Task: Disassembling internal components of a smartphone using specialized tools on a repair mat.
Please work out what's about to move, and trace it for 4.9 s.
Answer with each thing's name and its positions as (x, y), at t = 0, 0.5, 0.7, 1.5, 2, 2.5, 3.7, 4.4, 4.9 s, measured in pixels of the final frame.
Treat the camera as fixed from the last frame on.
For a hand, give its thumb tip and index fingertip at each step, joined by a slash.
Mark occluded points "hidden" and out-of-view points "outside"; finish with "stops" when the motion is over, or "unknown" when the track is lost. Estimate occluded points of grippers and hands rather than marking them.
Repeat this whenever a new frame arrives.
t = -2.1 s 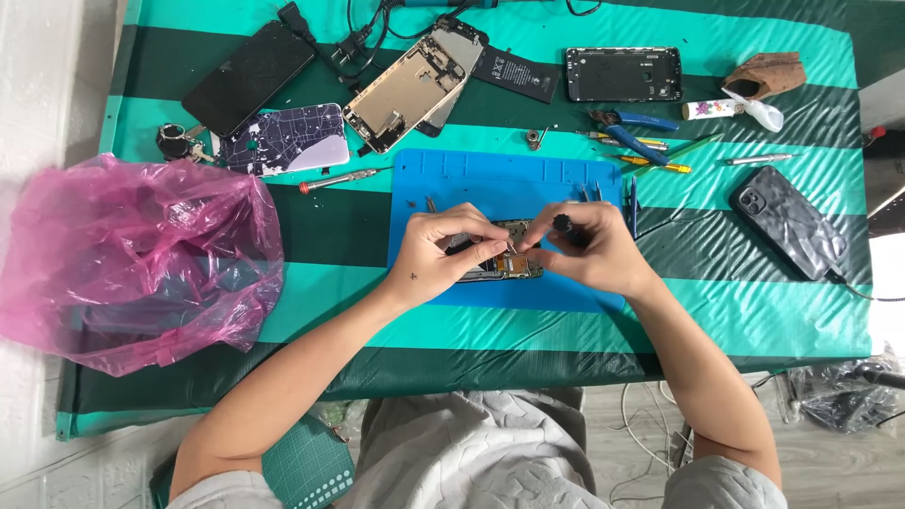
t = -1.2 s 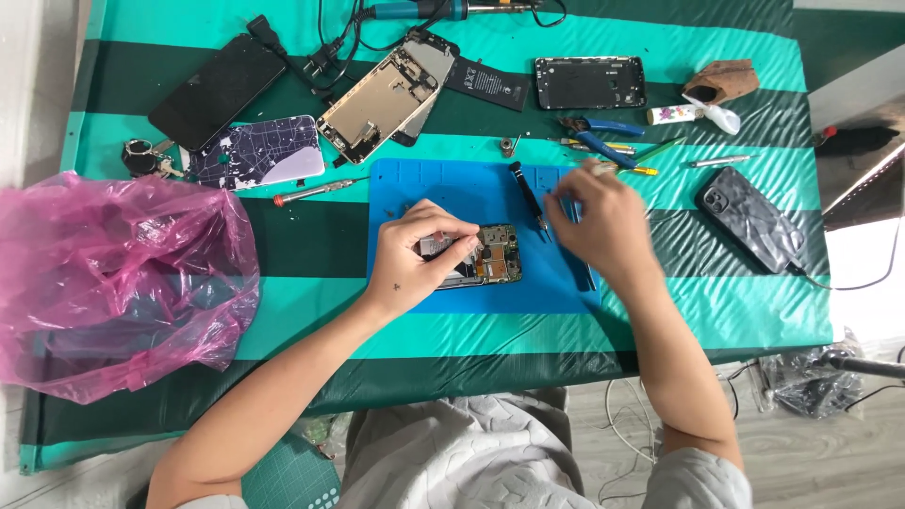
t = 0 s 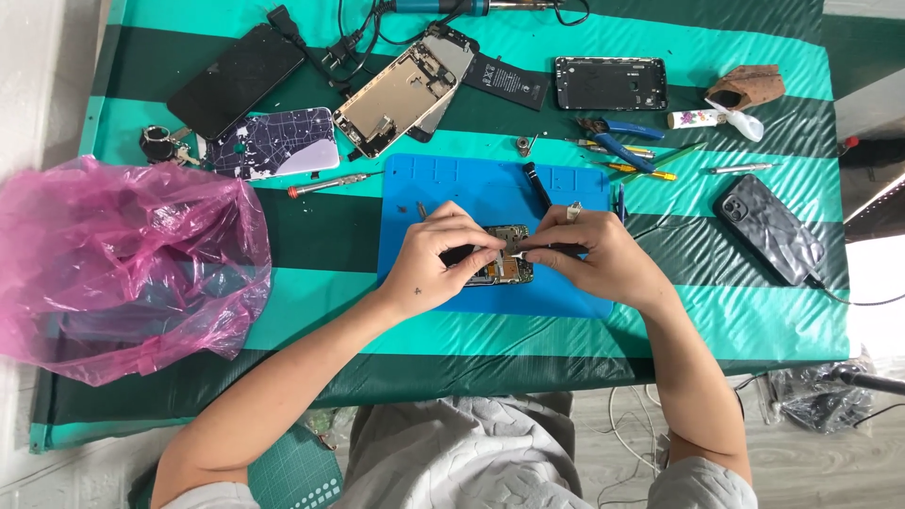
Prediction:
left hand: (497, 247)/(503, 249) (499, 252)/(502, 254) (498, 253)/(503, 255) (498, 250)/(504, 249) (483, 278)/(479, 266) (487, 281)/(476, 271) (491, 282)/(492, 270) stops
right hand: (527, 253)/(520, 252) (521, 258)/(518, 257) (521, 258)/(522, 258) (524, 257)/(530, 262) (523, 266)/(523, 270) (519, 269)/(517, 266) (519, 269)/(519, 265) (518, 271)/(519, 265) (530, 266)/(533, 265)

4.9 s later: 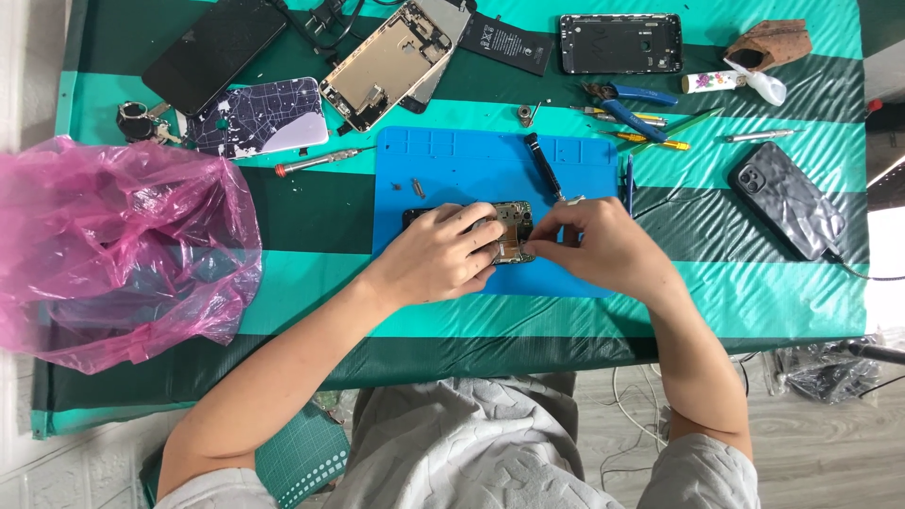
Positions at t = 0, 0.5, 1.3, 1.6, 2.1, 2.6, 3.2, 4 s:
black precision screwdriver: (546, 168) (546, 168) (546, 168) (546, 168) (543, 165) (683, 106) (595, 135) (556, 149)
blue tweezers: (566, 236) (608, 177) (584, 193) (588, 189) (595, 197) (604, 207) (604, 207) hidden
left hand: (490, 261)/(485, 252) (492, 264)/(485, 253) (492, 260)/(491, 254) (491, 260)/(503, 245) (503, 276)/(524, 226) (499, 244)/(497, 196) (452, 202)/(458, 163) (391, 156)/(397, 133)
right hand: (532, 244)/(535, 243) (584, 175)/(588, 167) (573, 183)/(583, 179) (578, 182)/(592, 181) (540, 189)/(557, 183) (681, 119)/(685, 73) (590, 136)/(591, 124) (565, 154)/(555, 142)

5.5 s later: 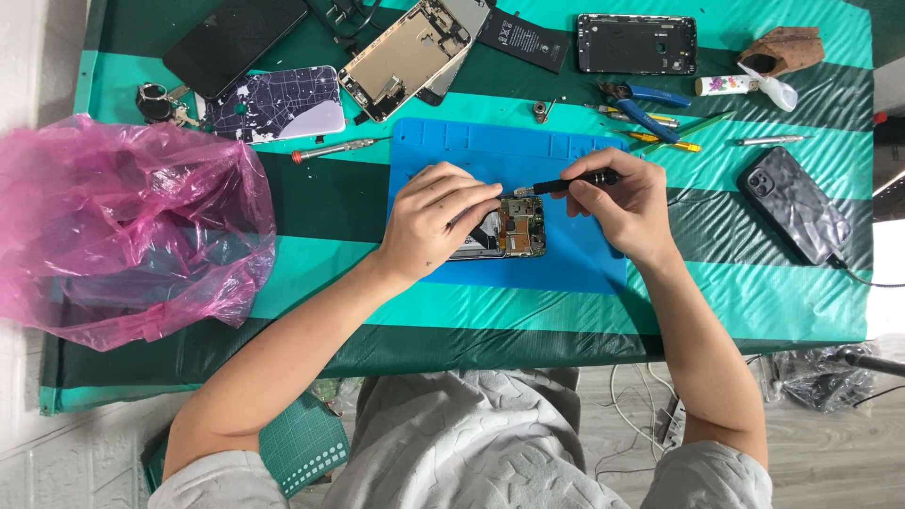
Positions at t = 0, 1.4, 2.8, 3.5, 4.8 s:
black precision screwdriver: (566, 184) (563, 188) (572, 181) (567, 191) (546, 193)
opened smartphone with exposed circuit board: (484, 229) (484, 229) (484, 229) (484, 229) (482, 204)
left hand: (493, 196)/(501, 189) (489, 194)/(499, 203) (510, 222)/(504, 207) (514, 222)/(503, 203) (491, 232)/(503, 209)
right hand: (574, 184)/(561, 176) (567, 186)/(557, 181) (540, 210)/(626, 137) (532, 217)/(617, 150) (530, 217)/(560, 155)

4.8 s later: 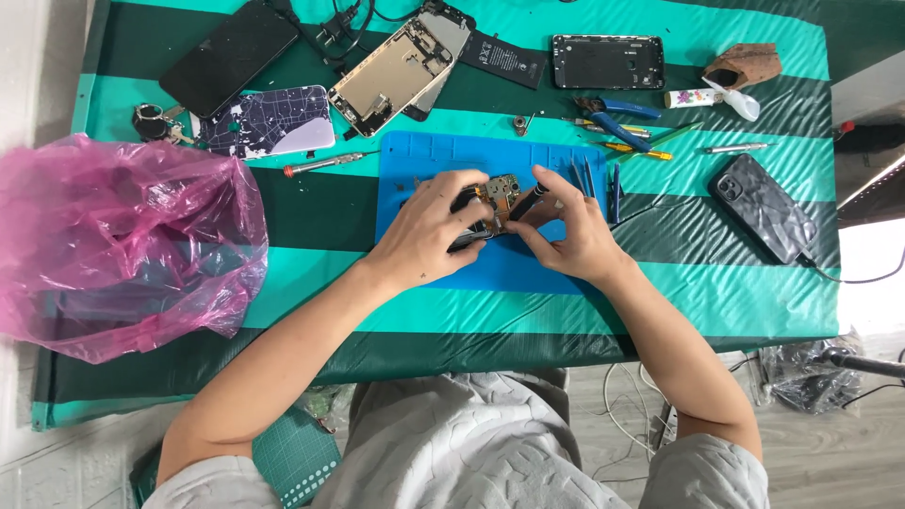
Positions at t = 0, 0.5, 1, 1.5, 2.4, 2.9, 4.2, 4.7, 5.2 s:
black precision screwdriver: (527, 202) (519, 212) (515, 217) stops
right hand: (513, 225)/(537, 166) (511, 229)/(521, 180) (510, 229)/(510, 188) (505, 231)/(504, 194) (513, 228)/(501, 202) (513, 228)/(500, 205) (499, 235)/(497, 200) stops

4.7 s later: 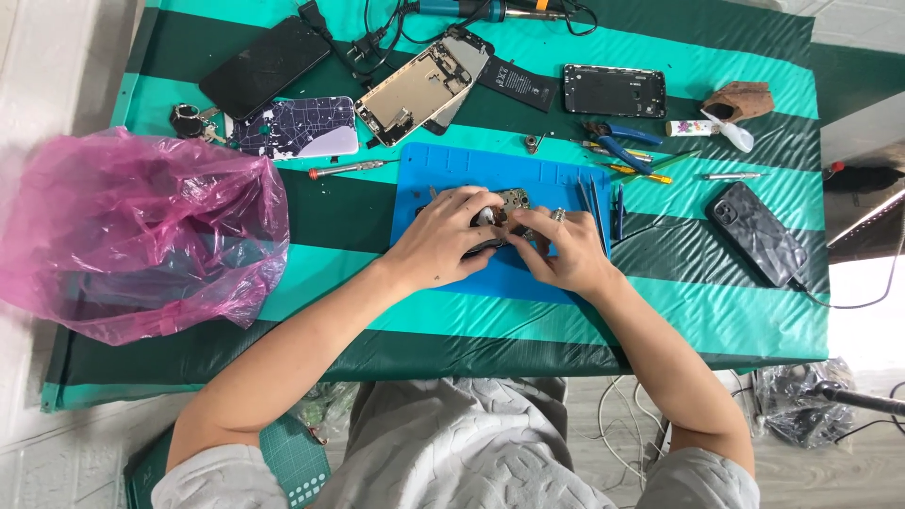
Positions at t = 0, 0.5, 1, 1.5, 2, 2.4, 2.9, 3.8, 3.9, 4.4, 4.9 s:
black precision screwdriver: (519, 229) (520, 227) (520, 231) (521, 229) (520, 229) (520, 231) (580, 170) (529, 179) (528, 180) (533, 179) (567, 184)
left hand: (492, 246)/(492, 239) (493, 245)/(493, 240) (494, 246)/(492, 239) (492, 246)/(494, 239) (493, 246)/(492, 241) (493, 246)/(495, 238) (491, 246)/(498, 240) (492, 260)/(499, 253) (497, 265)/(506, 254) (482, 219)/(487, 221) (495, 217)/(491, 185)
right hand: (511, 234)/(511, 207) (505, 238)/(511, 203) (510, 236)/(511, 211) (510, 237)/(512, 206) (509, 231)/(506, 205) (512, 235)/(513, 208) (568, 172)/(563, 160) (525, 179)/(513, 171) (526, 180)/(511, 170) (526, 179)/(517, 171) (567, 187)/(564, 178)

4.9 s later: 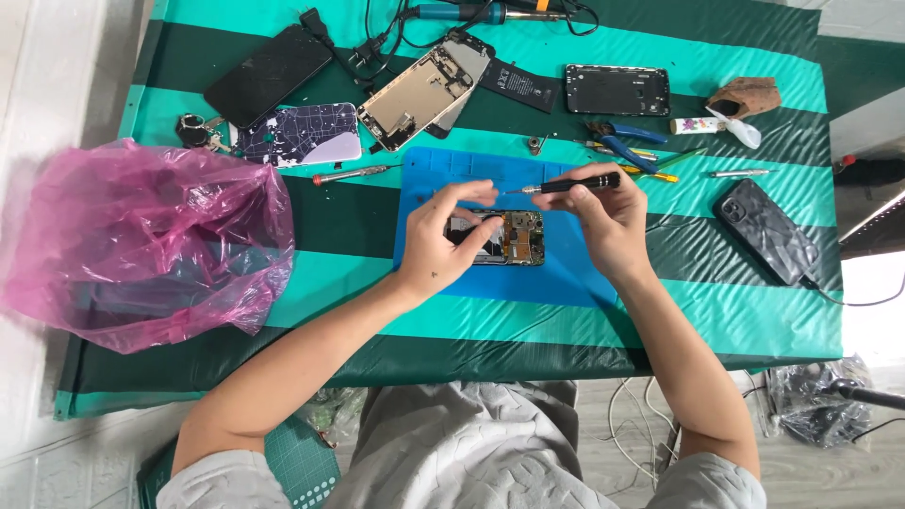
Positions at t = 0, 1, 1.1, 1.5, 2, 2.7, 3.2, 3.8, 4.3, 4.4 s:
black precision screwdriver: (570, 184) (562, 195) (560, 196) (559, 203) (547, 210) (538, 217) (545, 216) (550, 203) stops
left hand: (498, 218)/(493, 187) (493, 214)/(498, 208) (493, 215)/(499, 209) (492, 219)/(500, 206) (500, 231)/(507, 216) (507, 262)/(505, 228) (495, 241)/(504, 237) (511, 230)/(506, 234) (506, 224)/(506, 231) (506, 224)/(504, 231)
right hand: (571, 186)/(567, 177) (559, 193)/(555, 189) (557, 194)/(552, 191) (547, 204)/(548, 199) (524, 228)/(572, 174) (520, 234)/(549, 180) (527, 233)/(550, 181) (536, 221)/(563, 160) (525, 217)/(570, 163) (525, 217)/(570, 164)

